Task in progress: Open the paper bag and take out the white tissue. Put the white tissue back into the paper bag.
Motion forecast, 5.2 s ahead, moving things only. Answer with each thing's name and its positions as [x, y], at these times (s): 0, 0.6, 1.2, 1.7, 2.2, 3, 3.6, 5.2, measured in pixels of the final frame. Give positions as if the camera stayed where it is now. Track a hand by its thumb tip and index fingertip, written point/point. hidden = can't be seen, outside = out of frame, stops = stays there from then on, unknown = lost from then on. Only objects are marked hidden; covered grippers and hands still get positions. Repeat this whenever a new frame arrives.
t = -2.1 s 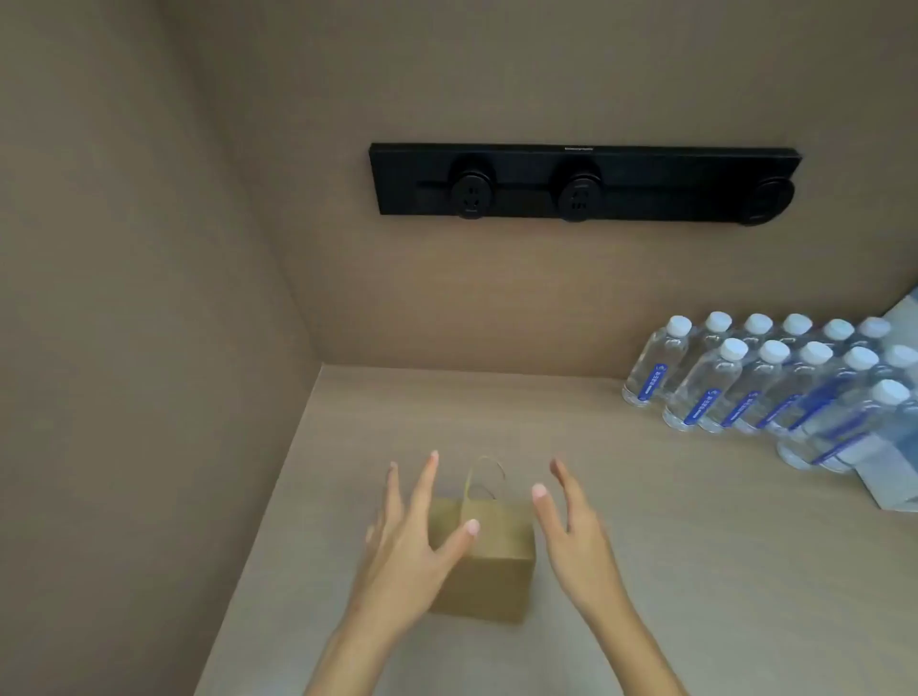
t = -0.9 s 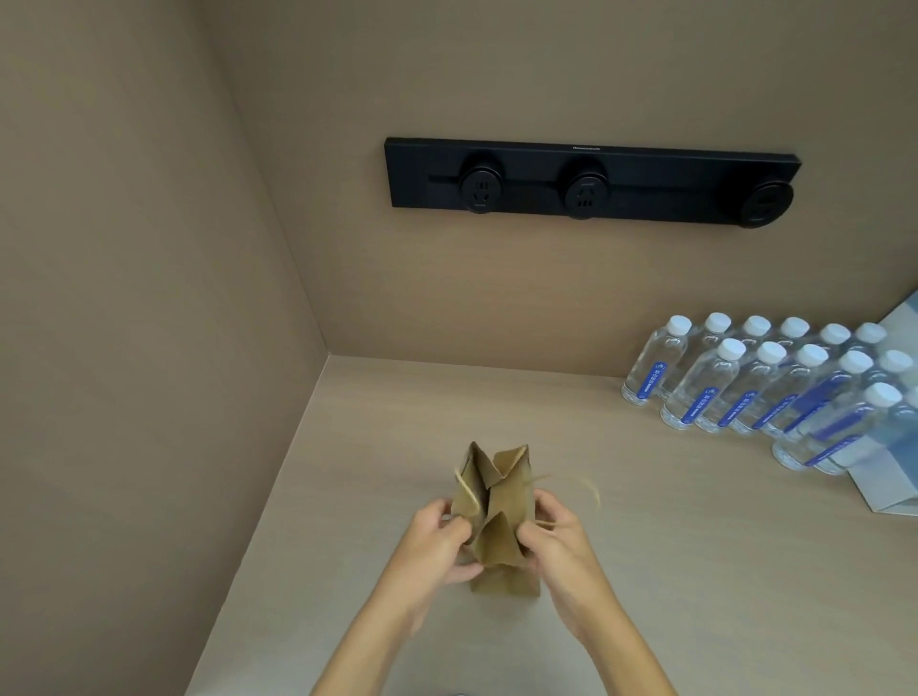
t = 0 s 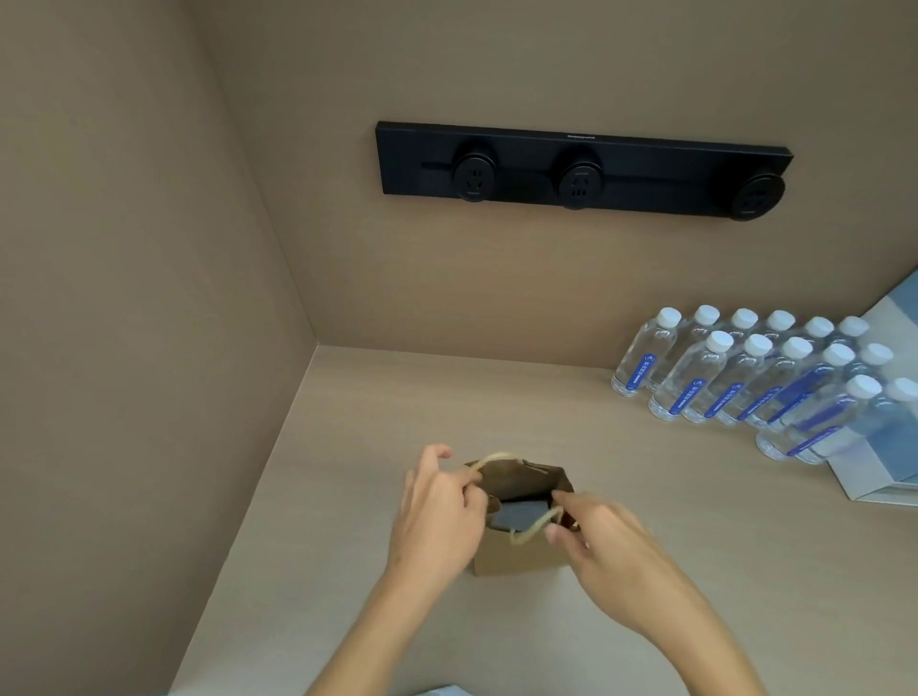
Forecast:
brown paper bag: [519, 522] [542, 537] [570, 532] [560, 525] [550, 517] [539, 553] [539, 553] [525, 522]
white tissue: [519, 514] [519, 514] [519, 514] hidden hidden [577, 430] [600, 416] [492, 528]
left hand: [471, 484]/[485, 487] [464, 550]/[498, 478] [499, 555]/[521, 474] unknown
right hand: [556, 517]/[548, 520] [579, 521]/[617, 557] [549, 555]/[550, 544] [508, 538]/[513, 519] [502, 539]/[495, 531] [589, 407]/[565, 395] [642, 408]/[609, 405] [498, 510]/[490, 502]

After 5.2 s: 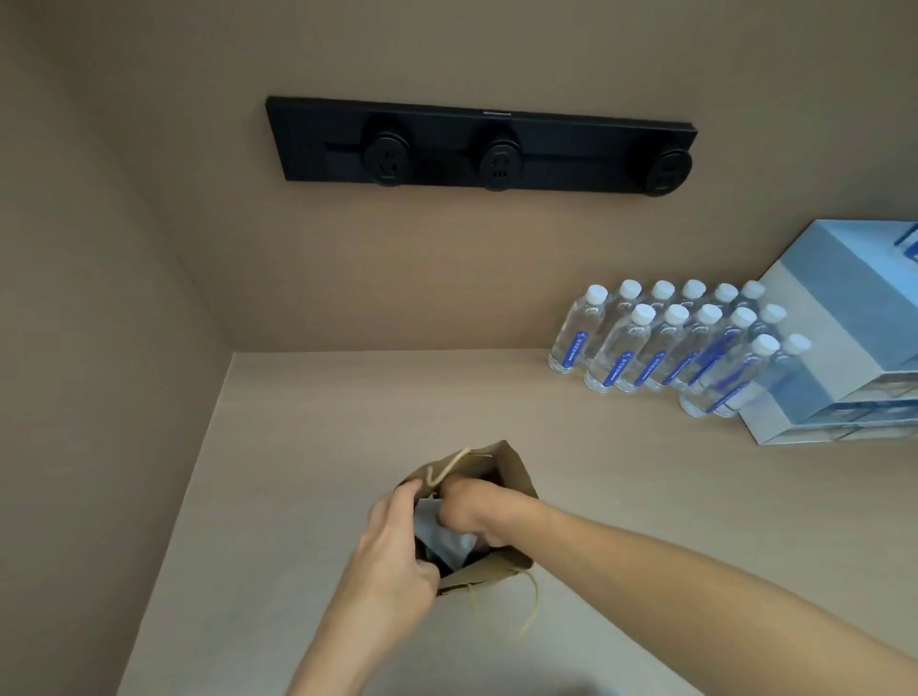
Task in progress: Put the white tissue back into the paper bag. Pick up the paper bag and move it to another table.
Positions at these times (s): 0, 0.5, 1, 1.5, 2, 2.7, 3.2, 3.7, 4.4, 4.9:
brown paper bag: [475, 522] [467, 526] [468, 528] [461, 522] [473, 525] [507, 540] [502, 526] [485, 552] stops
white tissue: [442, 534] [424, 547] [437, 549] hidden hidden hidden hidden hidden hidden hidden
left hand: [413, 561]/[420, 475] [414, 562]/[414, 478] [416, 567]/[421, 481] [411, 563]/[418, 480] [408, 559]/[422, 473] [440, 548]/[451, 485] [439, 553]/[451, 474] [441, 523]/[443, 461] [458, 517]/[459, 532] [453, 545]/[449, 548]
right hand: [447, 511]/[439, 502] [435, 529]/[435, 524] [442, 512]/[444, 508] [442, 552]/[443, 557] [484, 551]/[493, 558] [524, 509]/[526, 512] [495, 537]/[478, 521] [478, 503]/[472, 527] [515, 503]/[522, 522] [515, 547]/[520, 548]

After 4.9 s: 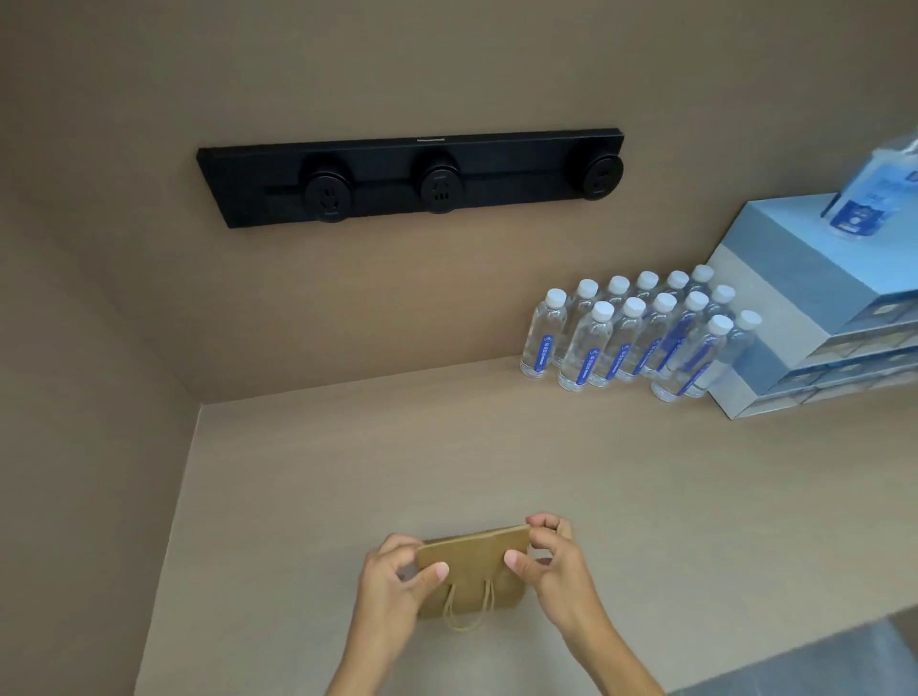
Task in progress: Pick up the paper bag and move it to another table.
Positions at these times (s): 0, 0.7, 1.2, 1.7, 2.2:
brown paper bag: [472, 571] outside outside outside outside
left hand: [444, 571]/[441, 575] outside outside outside outside
right hand: [507, 561]/[511, 562] outside outside outside outside

